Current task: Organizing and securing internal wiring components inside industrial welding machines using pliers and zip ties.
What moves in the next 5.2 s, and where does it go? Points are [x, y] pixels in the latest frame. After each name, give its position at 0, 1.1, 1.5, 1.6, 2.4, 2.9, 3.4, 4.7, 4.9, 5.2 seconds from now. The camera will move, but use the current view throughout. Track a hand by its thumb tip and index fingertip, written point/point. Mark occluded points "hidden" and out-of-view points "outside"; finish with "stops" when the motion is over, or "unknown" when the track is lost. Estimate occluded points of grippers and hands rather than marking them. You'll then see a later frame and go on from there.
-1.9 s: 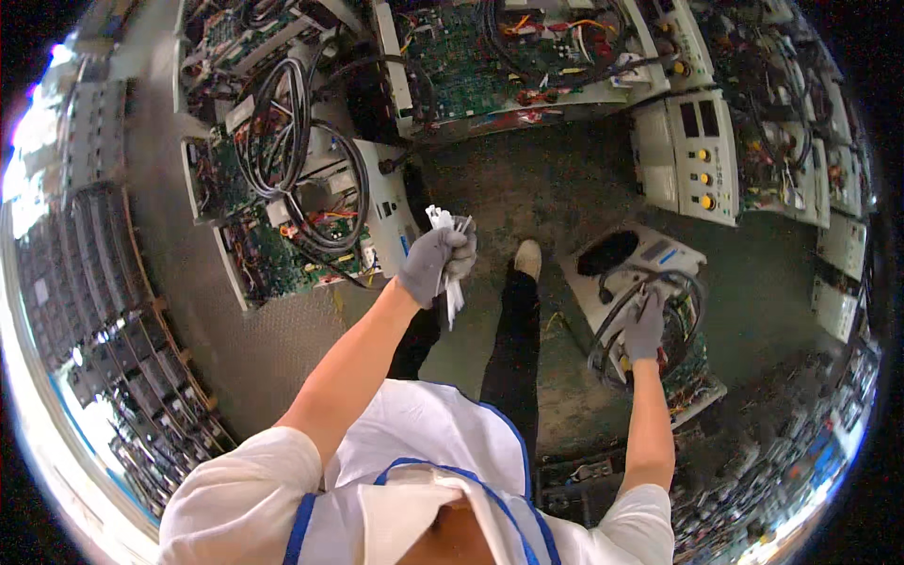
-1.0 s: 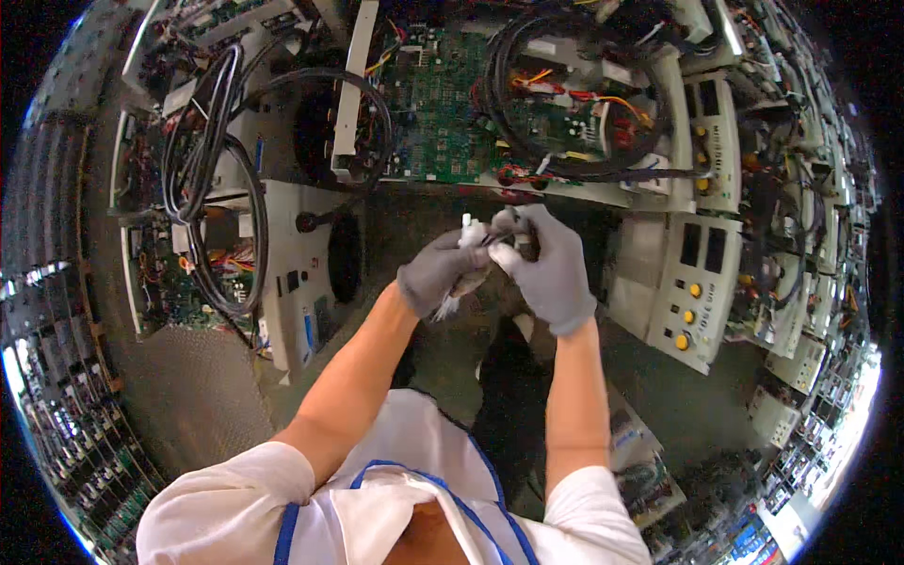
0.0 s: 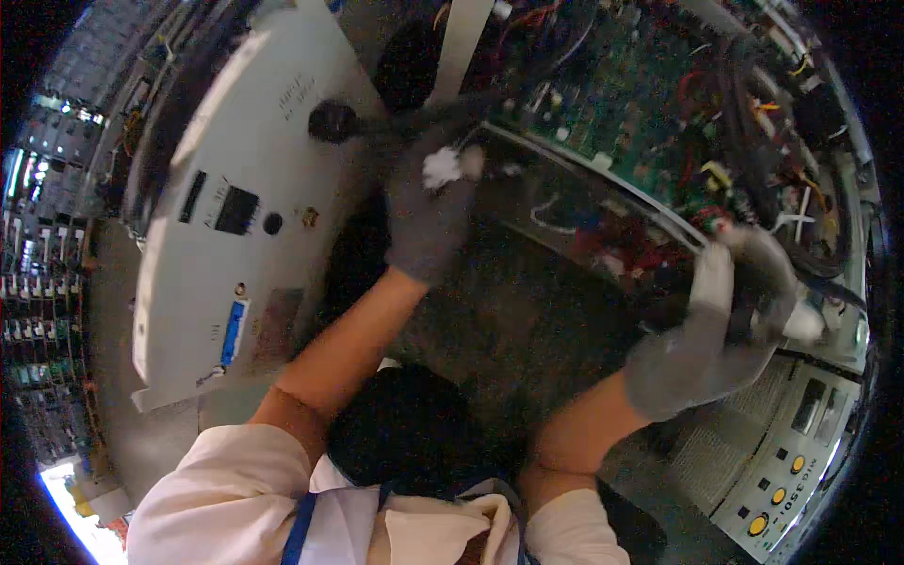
bundle of white zip ties: [442, 168] [492, 145] [495, 155] [489, 156] [448, 202] [456, 203] [442, 182] [448, 133] [477, 206] [474, 208]
single white zip tie: [720, 229] [612, 161] [545, 174] [531, 174] [509, 151] [523, 149] [511, 143] [505, 161] [524, 166] [521, 170]
dark-handled cutting pliers: [749, 304] [654, 221] [597, 238] [579, 230] [520, 225] [531, 222] [515, 221] [526, 231] [566, 229] [574, 218]
left hand: [484, 156]/[470, 134] [498, 155]/[496, 125] [482, 161]/[484, 126] [475, 161]/[474, 131] [484, 151]/[473, 168] [492, 156]/[481, 176] [490, 161]/[494, 170] [488, 123]/[500, 129] [495, 129]/[504, 139] [492, 131]/[485, 147]
right hand: [720, 248]/[745, 231] [616, 170]/[641, 170] [563, 200]/[579, 196] [542, 201]/[555, 193] [504, 180]/[511, 166] [510, 179]/[510, 172] [502, 174]/[504, 165] [506, 199]/[514, 176] [560, 202]/[577, 165] [566, 200]/[577, 156]

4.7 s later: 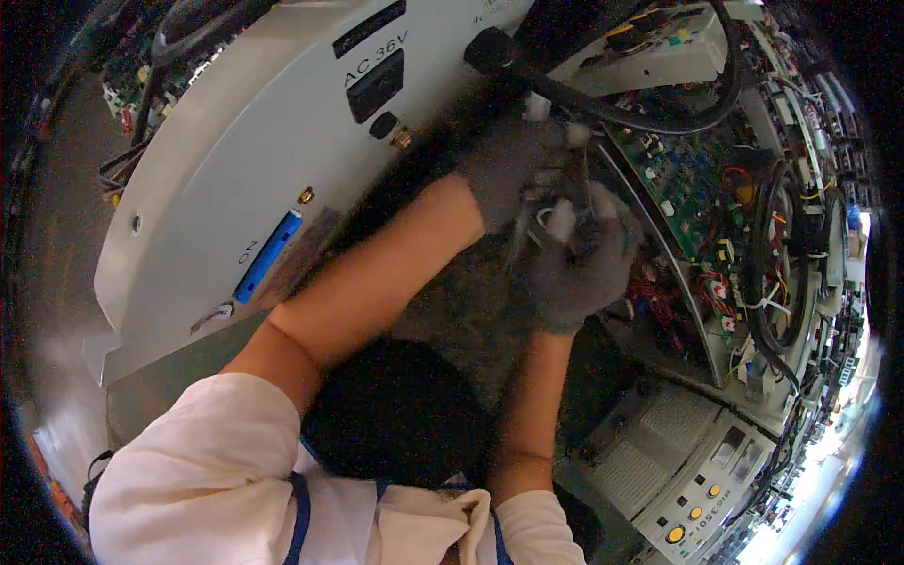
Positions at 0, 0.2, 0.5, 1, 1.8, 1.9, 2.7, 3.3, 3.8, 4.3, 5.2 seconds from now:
bundle of white zip ties: [534, 120] [536, 200] [536, 201] [542, 197] [562, 122] [570, 122] [547, 109] [540, 111] [541, 217] [532, 222] [471, 224]
single white zip tie: [585, 172] [599, 184] [595, 186] [603, 183] [613, 185] [627, 190] [617, 172] [602, 173] [602, 159] [583, 162] [580, 181]
dark-handled cutting pliers: [586, 243] [614, 253] [621, 246] [611, 216] [603, 243] [621, 251] [624, 229] [597, 236] [641, 247] [561, 281] [655, 273]
left hand: [581, 131]/[582, 140] [586, 140]/[586, 151] [583, 140]/[571, 152] [578, 137]/[579, 151] [600, 137]/[598, 146] [602, 142]/[602, 149] [588, 126]/[591, 140] [583, 136]/[583, 151] [574, 121]/[583, 131] [577, 115]/[589, 127] [529, 226]/[528, 211]
right hand: [577, 207]/[594, 191] [617, 228]/[644, 205] [617, 227]/[646, 197] [600, 211]/[631, 172] [594, 220]/[616, 215] [616, 220]/[627, 217] [613, 202]/[626, 204] [583, 210]/[607, 201] [627, 207]/[626, 206] [612, 215]/[604, 211] [628, 251]/[639, 239]

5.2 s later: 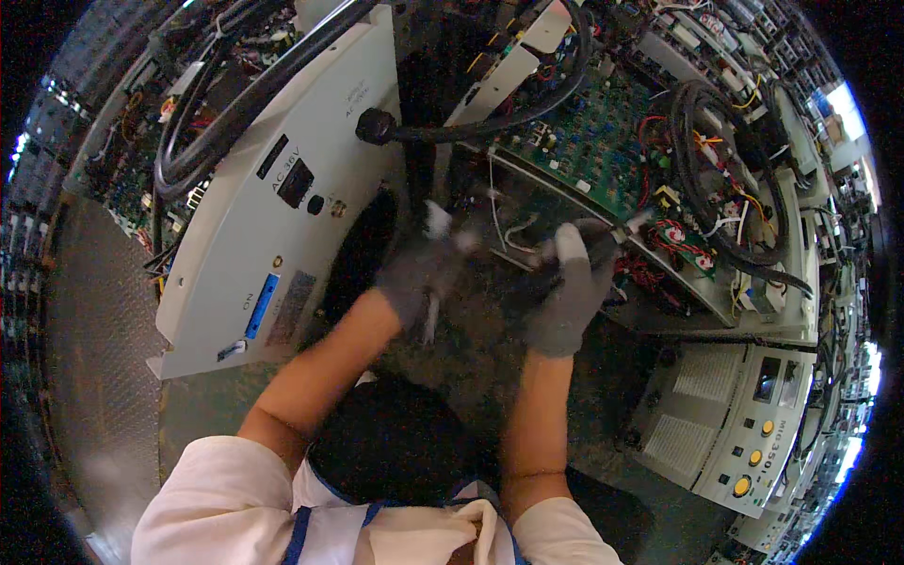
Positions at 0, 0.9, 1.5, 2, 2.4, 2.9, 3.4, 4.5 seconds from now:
bundle of white zip ties: [435, 261] [455, 233] [367, 339] [313, 463] [299, 513] outside outside outside
dark-handled cutting pliers: [600, 243] hidden hidden hidden outside outside hidden hidden
left hand: [482, 246]/[481, 234] [486, 196]/[490, 207] [409, 354]/[407, 321] [311, 468]/[320, 444] [323, 522]/[304, 519] outside outside outside
right hand: [565, 234]/[577, 220] [496, 213]/[518, 190] [546, 245]/[558, 258] outside outside outside outside outside

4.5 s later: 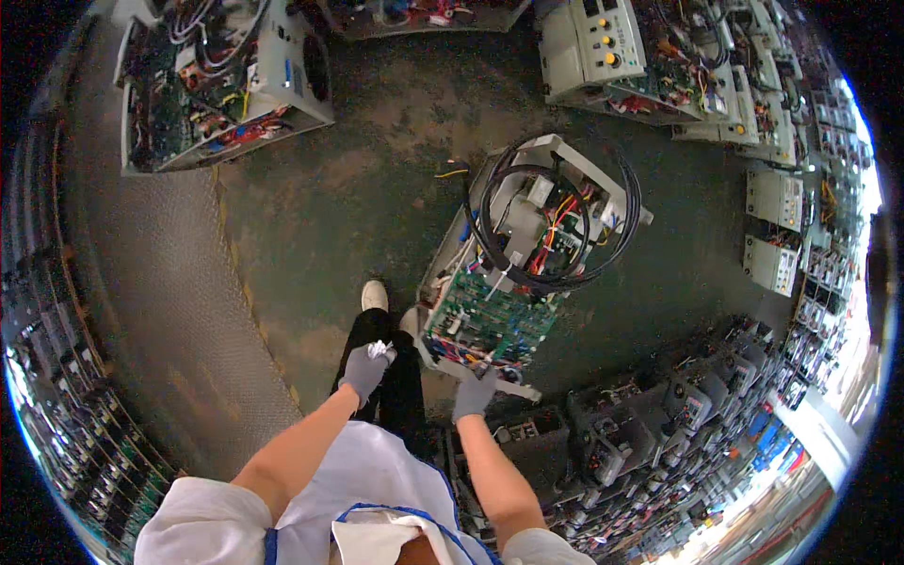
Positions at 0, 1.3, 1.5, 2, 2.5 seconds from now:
bundle of white zip ties: [379, 350] [324, 165] [338, 122] [345, 71] [335, 52]
open welding machine with coiled black cable: [520, 263] [471, 191] [473, 179] [466, 153] [460, 144]
left hand: [392, 351]/[386, 355] [368, 150]/[352, 135] [380, 106]/[365, 96] [380, 59]/[368, 52] [371, 42]/[365, 43]
right hand: [469, 370]/[478, 364] [586, 253]/[601, 238] [582, 256]/[599, 238] [558, 226]/[580, 215] [563, 198]/[590, 197]

